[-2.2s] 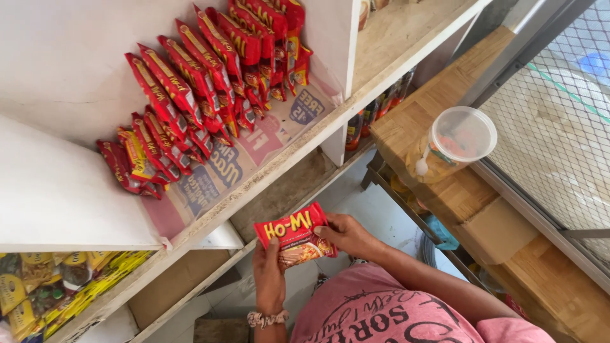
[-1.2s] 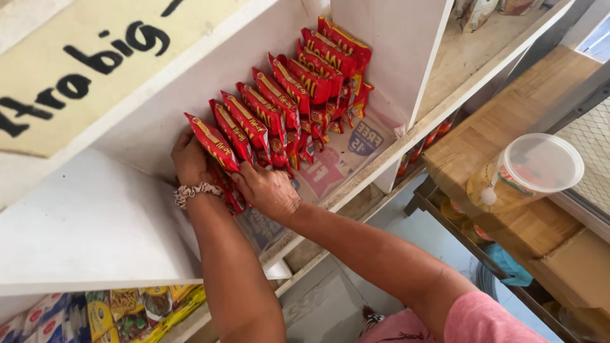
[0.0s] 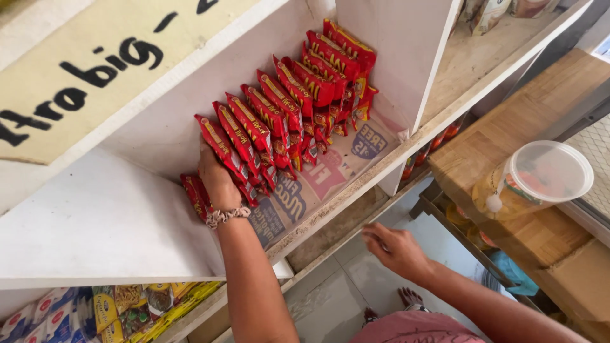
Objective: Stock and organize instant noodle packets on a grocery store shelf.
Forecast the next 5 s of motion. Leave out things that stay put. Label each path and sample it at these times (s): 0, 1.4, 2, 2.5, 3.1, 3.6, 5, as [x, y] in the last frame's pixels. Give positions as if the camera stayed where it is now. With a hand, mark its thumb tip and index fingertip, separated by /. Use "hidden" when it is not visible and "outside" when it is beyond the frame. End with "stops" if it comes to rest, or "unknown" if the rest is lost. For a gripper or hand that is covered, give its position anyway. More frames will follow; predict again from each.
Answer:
red and blue Ho-Mi noodle packet: hidden hidden hidden outside outside [348, 282] [348, 271]
left hand: [205, 141]/[216, 128] outside outside outside outside/[291, 342] [329, 282]/[336, 273] [318, 279]/[321, 272]
right hand: [367, 241]/[364, 230] [402, 270]/[397, 271] [404, 261]/[405, 263] [411, 267]/[411, 269] outside [365, 258]/[357, 266] [374, 247]/[378, 257]

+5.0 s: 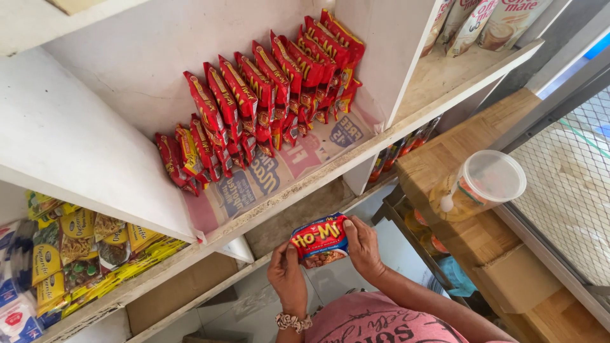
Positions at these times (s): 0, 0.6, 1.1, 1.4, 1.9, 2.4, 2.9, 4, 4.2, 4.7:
red and blue Ho-Mi noodle packet: [320, 241] [314, 247] [317, 247] [313, 248] [316, 253] [314, 252] [324, 256] [310, 241] [304, 232] [292, 234]
left hand: [290, 248]/[294, 242] [290, 245]/[300, 247] [315, 249]/[310, 247] [311, 251]/[306, 247] [314, 256]/[309, 252] [310, 250]/[308, 248] [298, 241]/[307, 236] [295, 244]/[307, 243] [290, 240]/[300, 237] [277, 245]/[289, 238]
right hand: [348, 219]/[350, 231] [345, 223]/[339, 234] [346, 224]/[341, 225] [344, 227]/[340, 223] [328, 239]/[326, 226] [334, 232]/[332, 228] [339, 223]/[341, 223] [342, 233]/[338, 232] [345, 228]/[338, 229] [309, 266]/[310, 269]

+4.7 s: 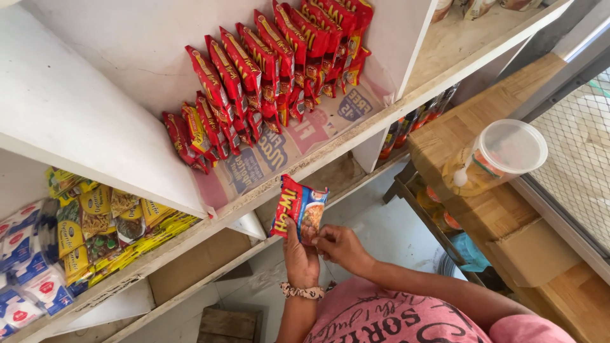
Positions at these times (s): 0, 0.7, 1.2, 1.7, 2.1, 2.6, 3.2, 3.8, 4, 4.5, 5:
red and blue Ho-Mi noodle packet: [299, 211] [305, 215] [222, 139] [192, 89] [193, 96] [190, 84] [193, 77] [190, 82] stops
left hand: [285, 221]/[297, 215] [292, 212]/[295, 211] [212, 128]/[212, 122] [184, 80]/[180, 75] [170, 89]/[188, 78] [166, 80]/[193, 79] [176, 72]/[186, 62] [154, 94]/[168, 84] [161, 147]/[174, 126] outside outside
right hand: [317, 241]/[318, 245] [332, 217]/[322, 210] [249, 173]/[257, 146] [218, 145]/[215, 112] [262, 161]/[248, 140] [313, 179]/[301, 167] [346, 196]/[340, 191] [367, 206]/[362, 206] [360, 209]/[354, 212] [338, 228]/[334, 230] [328, 234]/[324, 236]

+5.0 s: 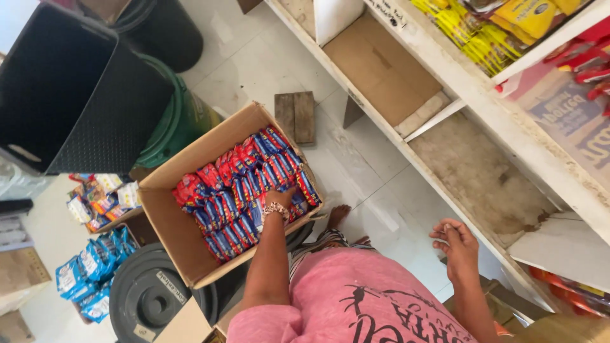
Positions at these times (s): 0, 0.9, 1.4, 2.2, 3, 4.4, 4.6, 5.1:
red and blue Ho-Mi noodle packet: hidden [447, 193] [501, 249] [516, 254] [507, 250] [486, 231] [484, 230] [484, 240]
left hand: [295, 189]/[280, 190] [435, 175]/[444, 174] [506, 212]/[506, 222] [495, 247]/[492, 240] [498, 230]/[498, 230] [489, 218]/[490, 217] [483, 197]/[480, 208] [490, 202]/[489, 213]
right hand: [448, 226]/[443, 222] [448, 223]/[467, 201] [548, 279]/[524, 259] [556, 290]/[534, 274] [559, 284]/[533, 272] [518, 251]/[495, 241] [517, 251]/[497, 240] [535, 264]/[501, 260]

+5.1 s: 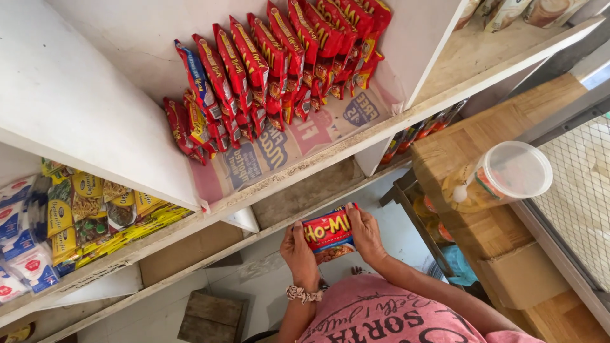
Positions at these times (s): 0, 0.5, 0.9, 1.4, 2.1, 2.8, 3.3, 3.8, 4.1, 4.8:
red and blue Ho-Mi noodle packet: [328, 234] [309, 206] [230, 151] [170, 97] [180, 91] [181, 89] [182, 88] [182, 90] [181, 91] hidden
left hand: [297, 225]/[307, 225] [291, 211]/[293, 203] [212, 158]/[200, 138] [155, 101]/[160, 84] [153, 89]/[166, 74] [166, 81]/[165, 68] [172, 82]/[178, 72] [169, 92]/[173, 71] [162, 101]/[164, 81] [200, 306]/[205, 295]
right hand: [351, 206]/[348, 223] [333, 203]/[329, 206] [247, 180]/[258, 159] [196, 134]/[199, 112] [214, 145]/[206, 115] [323, 199]/[315, 185] [372, 235]/[366, 225] [372, 240]/[369, 235] [381, 243]/[378, 240] [394, 255]/[393, 257]

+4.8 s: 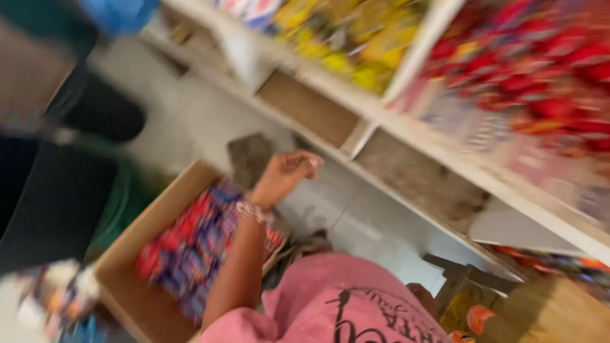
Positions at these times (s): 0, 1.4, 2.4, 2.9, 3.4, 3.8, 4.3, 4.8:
red and blue Ho-Mi noodle packet: hidden [221, 212] [405, 237] [430, 242] [438, 231] [438, 227] [444, 245] [472, 218]
left hand: [310, 165]/[318, 163] [207, 218]/[202, 192] [399, 237]/[406, 227] [406, 219]/[413, 234] [426, 198]/[431, 202] [418, 188]/[421, 199] [455, 206]/[454, 205] [436, 205]/[448, 204]
right hand: [406, 302]/[403, 301] [384, 232]/[382, 227] [440, 241]/[433, 239] [460, 257]/[473, 236] [478, 231]/[464, 230] [494, 239]/[481, 240] [454, 241]/[496, 224] [480, 232]/[482, 224]

